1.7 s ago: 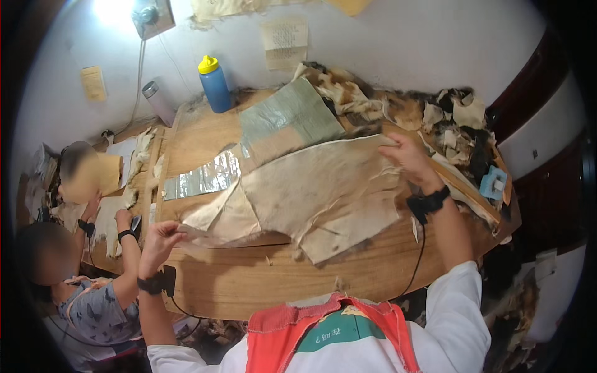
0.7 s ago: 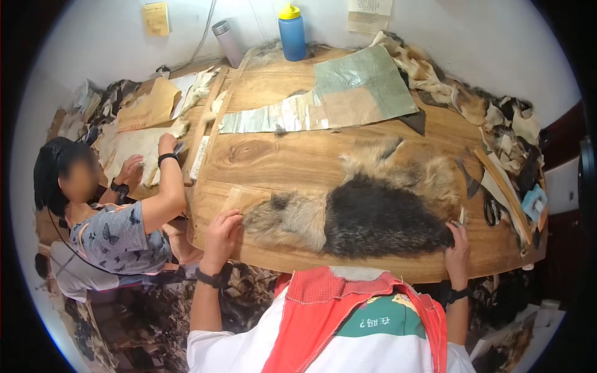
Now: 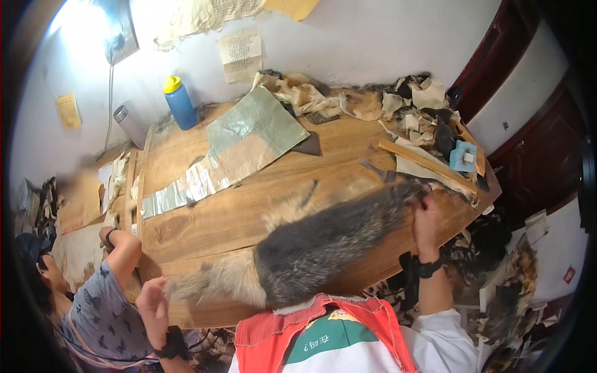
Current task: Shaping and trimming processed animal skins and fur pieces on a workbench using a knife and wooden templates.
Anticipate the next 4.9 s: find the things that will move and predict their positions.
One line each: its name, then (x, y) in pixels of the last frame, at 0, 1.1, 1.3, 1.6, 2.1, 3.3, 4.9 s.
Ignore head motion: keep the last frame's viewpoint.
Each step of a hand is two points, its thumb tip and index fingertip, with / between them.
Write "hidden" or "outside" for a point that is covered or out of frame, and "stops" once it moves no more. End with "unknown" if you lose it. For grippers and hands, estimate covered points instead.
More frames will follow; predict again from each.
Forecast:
stitched patchwork fur pelt: (308, 247) (303, 229) (287, 232) (287, 229) (305, 227) (474, 192) (474, 192)
black and tan fur pelt with cream skin side: (426, 170) (426, 170) (426, 170) (426, 170) (426, 170) (426, 170) (272, 216)
left hand: (162, 298)/(162, 292) (178, 271)/(176, 262) (180, 266)/(177, 257) (180, 266)/(177, 257) (192, 265)/(180, 244) (354, 219)/(352, 217) (206, 264)/(195, 249)
right hand: (407, 200)/(405, 199) (372, 215)/(374, 204) (326, 239)/(325, 229) (329, 227)/(344, 211) (341, 216)/(344, 203) (429, 183)/(429, 178) (371, 172)/(361, 164)

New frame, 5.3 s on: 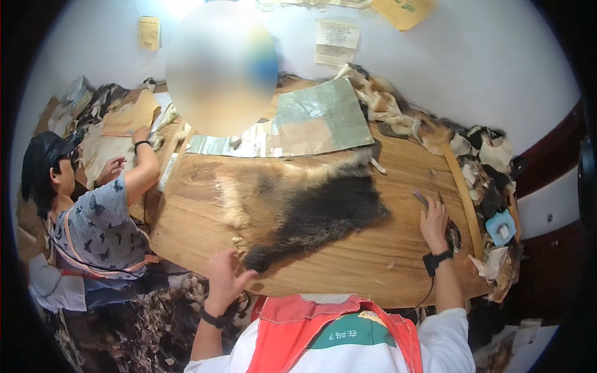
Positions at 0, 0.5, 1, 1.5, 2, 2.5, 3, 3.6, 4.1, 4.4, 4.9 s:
black and tan fur pelt with cream skin side: (298, 207) (273, 229) (238, 217) stops
green taped pattern template: (308, 126) (308, 126) (308, 126) (308, 126) (308, 126) (306, 126) (309, 127) (310, 175) (348, 198) (353, 197) (312, 216)
steel furrier's knife: (423, 200) (404, 201) (430, 209) stops
left hand: (246, 267)/(239, 254) (172, 250)/(176, 242) (224, 164)/(216, 152) (276, 222)/(275, 174) (271, 224)/(270, 171) (242, 150)/(233, 130) (249, 125)/(244, 125) (317, 238)/(318, 232) (285, 189)/(268, 188) (292, 197)/(285, 200) (254, 251)/(251, 259)
right hand: (424, 212)/(428, 200) (401, 215)/(405, 212) (388, 190)/(395, 182) (300, 222)/(306, 184) (342, 232)/(351, 193) (370, 209)/(374, 196) (367, 237)/(367, 226) (373, 208)/(362, 205) (423, 214)/(423, 214) (429, 194)/(429, 198) (393, 190)/(398, 195)

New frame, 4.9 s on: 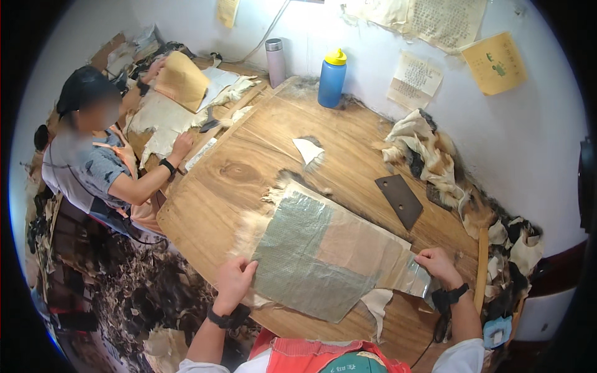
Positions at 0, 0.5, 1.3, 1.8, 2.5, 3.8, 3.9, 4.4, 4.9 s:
green taped pattern template: (326, 254) (331, 250) (323, 250) (322, 255) (316, 259) (344, 261) (332, 259) stops
dark metal plate with two holes: (399, 200) (399, 200) (391, 184) (393, 183) (319, 220) (331, 227) stops
steel furrier's knife: (443, 290) (443, 290) (443, 290) (443, 290) (443, 290) (443, 290) (449, 289) (476, 285) (503, 277)
left hand: (255, 264)/(249, 270) (252, 258)/(246, 263) (256, 256)/(249, 263) (249, 254)/(245, 263) (251, 255)/(246, 264) (278, 287)/(270, 253) unknown
right hand: (417, 259)/(419, 264) (415, 256)/(419, 263) (388, 214)/(403, 186) (393, 205)/(406, 182) (331, 252)/(335, 217) (414, 296)/(418, 300) (419, 294)/(422, 296) (438, 290)/(438, 289) (494, 276)/(495, 270)

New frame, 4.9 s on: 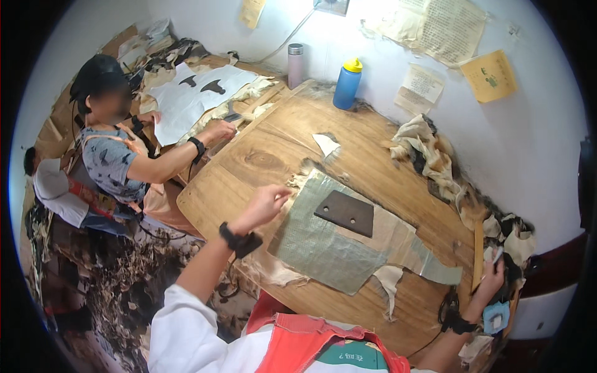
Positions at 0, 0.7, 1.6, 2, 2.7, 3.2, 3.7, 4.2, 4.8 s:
steel furrier's knife: (497, 257) (338, 177) (331, 174) (321, 186) (305, 225) (298, 263) (302, 271) (278, 258) (278, 275)
long thin fur strip: hidden hidden hidden hidden (297, 162) (253, 198) (253, 198) (252, 202) (218, 239)
left hand: (291, 202)/(291, 191) (315, 178)/(311, 178) (319, 164)/(318, 167) (313, 147)/(313, 150) (281, 129)/(282, 132) (226, 137)/(227, 128) (243, 230)/(247, 227) (256, 255)/(256, 249) (199, 258)/(195, 254)
right hand: (489, 257)/(489, 252) (333, 172)/(329, 172) (322, 175)/(324, 175) (311, 189)/(313, 189) (294, 225)/(297, 219) (295, 257)/(294, 249) (300, 264)/(298, 252) (271, 253)/(275, 248) (267, 280)/(264, 273)

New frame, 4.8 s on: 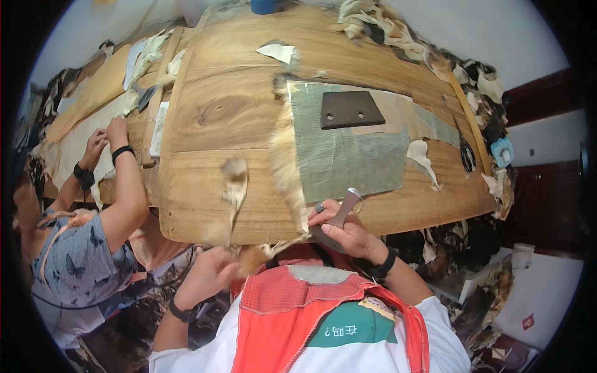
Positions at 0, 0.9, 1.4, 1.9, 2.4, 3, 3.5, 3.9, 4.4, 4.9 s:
black and tan fur pelt with cream skin side: (285, 154) (285, 154) (285, 154) (285, 154) (285, 154) (285, 154) (416, 163) (372, 119) (379, 107) (379, 107)
green taped pattern template: (354, 140) (354, 140) (354, 140) (354, 140) (354, 140) (355, 138) (346, 141) (328, 119) (341, 105) (341, 105)
steel furrier's knife: (339, 216) (317, 177) (317, 177) (315, 180) (366, 178) (394, 94) (394, 102) (409, 146) (403, 198) (407, 211)
small cream hide scrap: hidden (318, 222) (316, 221) (316, 222) (319, 237) (238, 206) stops
left hand: (237, 265)/(230, 264) (306, 215)/(299, 217) (301, 214)/(299, 216) (305, 214)/(302, 218) (312, 250)/(311, 255) (291, 160)/(270, 153) (278, 125)/(267, 130) (315, 48)/(310, 44) (346, 187)/(352, 170) (351, 193)/(358, 175)
right hand: (327, 229)/(315, 224) (312, 199)/(304, 200) (307, 199)/(300, 199) (308, 202)/(301, 201) (359, 197)/(356, 197) (392, 102)/(390, 93) (398, 110)/(399, 107) (407, 155)/(413, 158) (403, 211)/(405, 212) (406, 219)/(410, 220)

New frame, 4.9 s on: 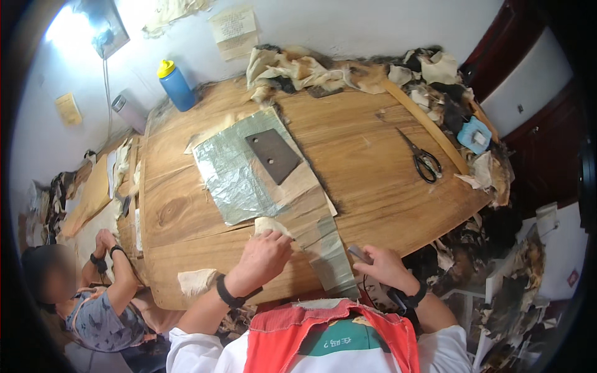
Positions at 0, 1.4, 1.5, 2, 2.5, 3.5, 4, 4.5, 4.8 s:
black and tan fur pelt with cream skin side: (272, 227) (314, 195) (316, 197) (312, 198) (312, 192) (304, 177) (265, 225) stops
steel furrier's knife: (360, 255) (295, 190) (303, 204) (308, 217) (302, 204) (354, 201) (297, 210) (303, 223) (292, 213)
left hand: (286, 256)/(290, 238) (317, 189)/(314, 194) (322, 199)/(318, 200) (324, 207)/(320, 205) (320, 200)/(317, 199) (290, 243)/(281, 221) (282, 241)/(285, 236) stops
right hand: (358, 264)/(367, 262) (333, 212)/(340, 214) (331, 215)/(337, 216) (329, 216)/(333, 219) (330, 217)/(335, 224) (348, 185)/(337, 190) (287, 215)/(282, 209) (292, 230)/(286, 223) (283, 220)/(276, 214)

